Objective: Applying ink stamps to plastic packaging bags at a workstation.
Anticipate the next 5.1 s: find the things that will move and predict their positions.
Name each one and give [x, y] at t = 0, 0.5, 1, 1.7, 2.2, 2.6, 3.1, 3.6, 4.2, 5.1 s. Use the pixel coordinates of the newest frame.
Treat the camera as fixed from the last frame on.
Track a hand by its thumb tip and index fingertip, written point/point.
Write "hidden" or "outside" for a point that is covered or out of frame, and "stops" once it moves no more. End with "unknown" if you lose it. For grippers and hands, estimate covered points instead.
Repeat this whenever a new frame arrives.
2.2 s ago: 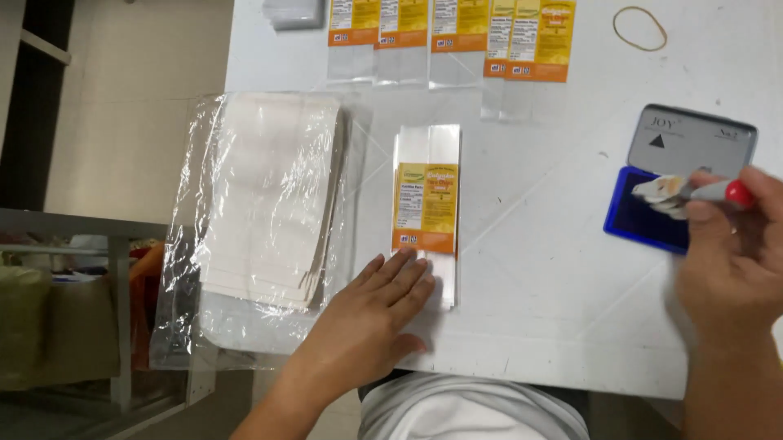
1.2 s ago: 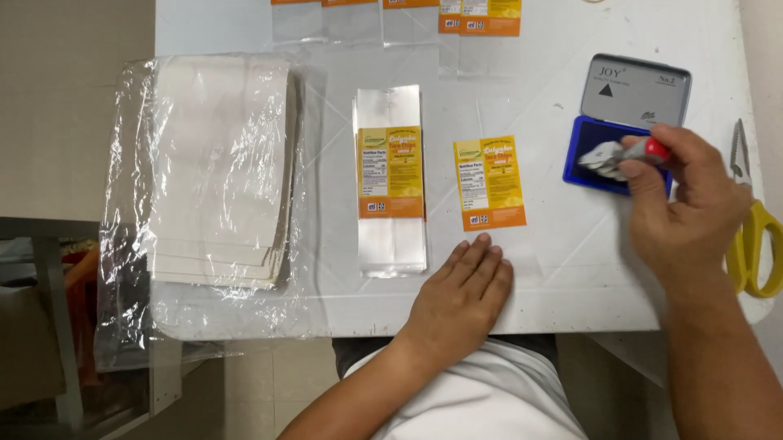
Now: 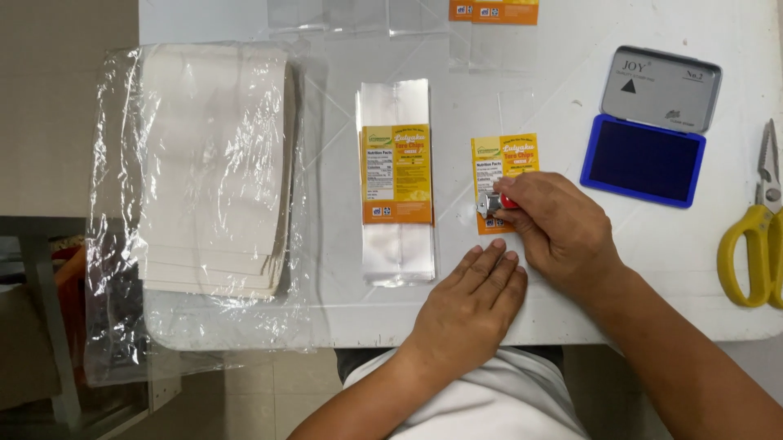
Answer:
red-knobbed date stamp: [498, 203] [556, 179] [683, 156] [664, 159] [656, 157] [654, 160] [664, 153] [671, 154] [697, 151] [590, 199]
clear bag with yellow-orange label: [507, 183] [510, 196] outside outside outside outside outside [530, 33] stops
clear bag with yellow-orange label: [396, 175] [396, 175] [396, 175] [396, 175] [396, 175] [396, 175] [396, 175] [396, 175] [393, 183] [511, 197]
left hand: [506, 290]/[522, 273] [508, 302]/[524, 283] outside outside outside outside [482, 92]/[524, 61] [504, 145]/[527, 118] [411, 308]/[405, 243] [511, 302]/[523, 279]
right hand: [507, 207]/[504, 189] [568, 191]/[581, 160] [685, 167]/[743, 129] [668, 168]/[718, 133] [661, 166]/[705, 134] [658, 169]/[702, 135] [664, 163]/[712, 137] [672, 160]/[721, 132] [698, 154]/[734, 127] [596, 206]/[620, 171]

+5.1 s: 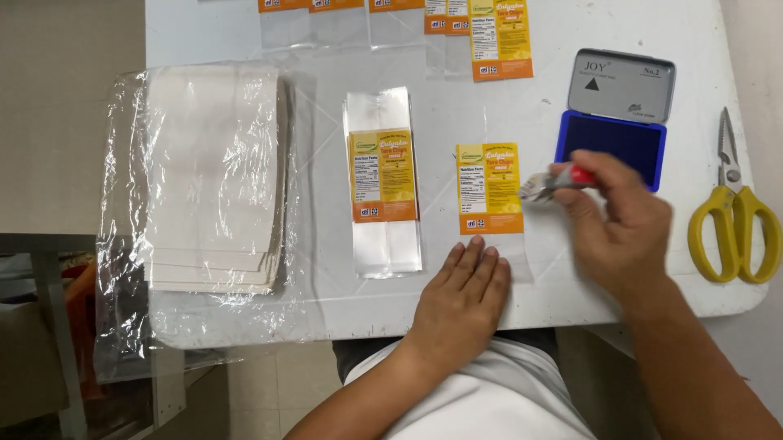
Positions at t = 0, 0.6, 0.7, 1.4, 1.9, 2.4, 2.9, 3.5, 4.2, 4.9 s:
red-knobbed date stamp: [557, 182] [476, 201] [475, 200] [478, 203] [675, 103] [641, 119] [640, 118] [625, 142] [594, 152] [469, 193]
clear bag with yellow-orange label: [489, 188] [486, 187] [485, 187] [487, 187] [484, 102] outside outside outside outside hidden
clear bag with yellow-orange label: [382, 176] [382, 176] [382, 176] [382, 176] [382, 176] [382, 176] [382, 176] [385, 188] [474, 181] [476, 181]
left hand: [494, 285]/[504, 264] [503, 280]/[507, 261] [502, 280]/[506, 261] [505, 279]/[509, 261] [422, 164]/[435, 131] outside [412, 127]/[401, 134] [399, 284]/[397, 251] [489, 277]/[501, 256] [499, 274]/[506, 253]
right hand: [563, 189]/[580, 155] [482, 204]/[479, 183] [483, 204]/[480, 182] [486, 206]/[482, 185] [676, 108]/[724, 70] [640, 133]/[672, 98] [641, 126]/[676, 96] [631, 142]/[646, 115] [593, 157]/[616, 126] [475, 196]/[467, 172]

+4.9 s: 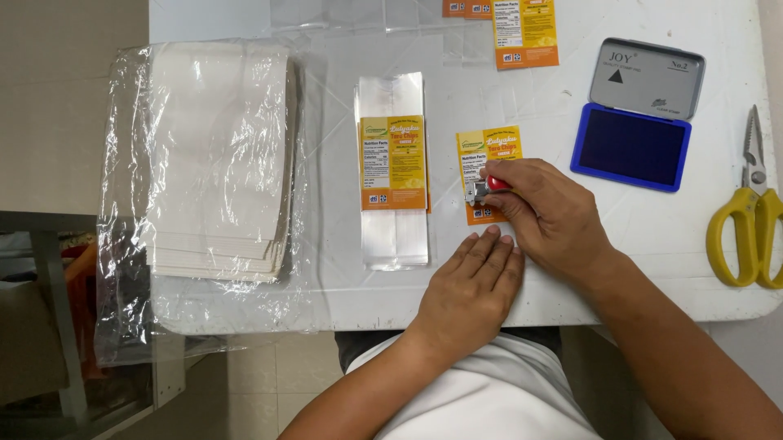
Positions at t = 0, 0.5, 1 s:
red-knobbed date stamp: [487, 188] [485, 191] [529, 165]
right hand: [493, 191]/[486, 166] [485, 195]/[481, 173] [541, 172]/[549, 139]

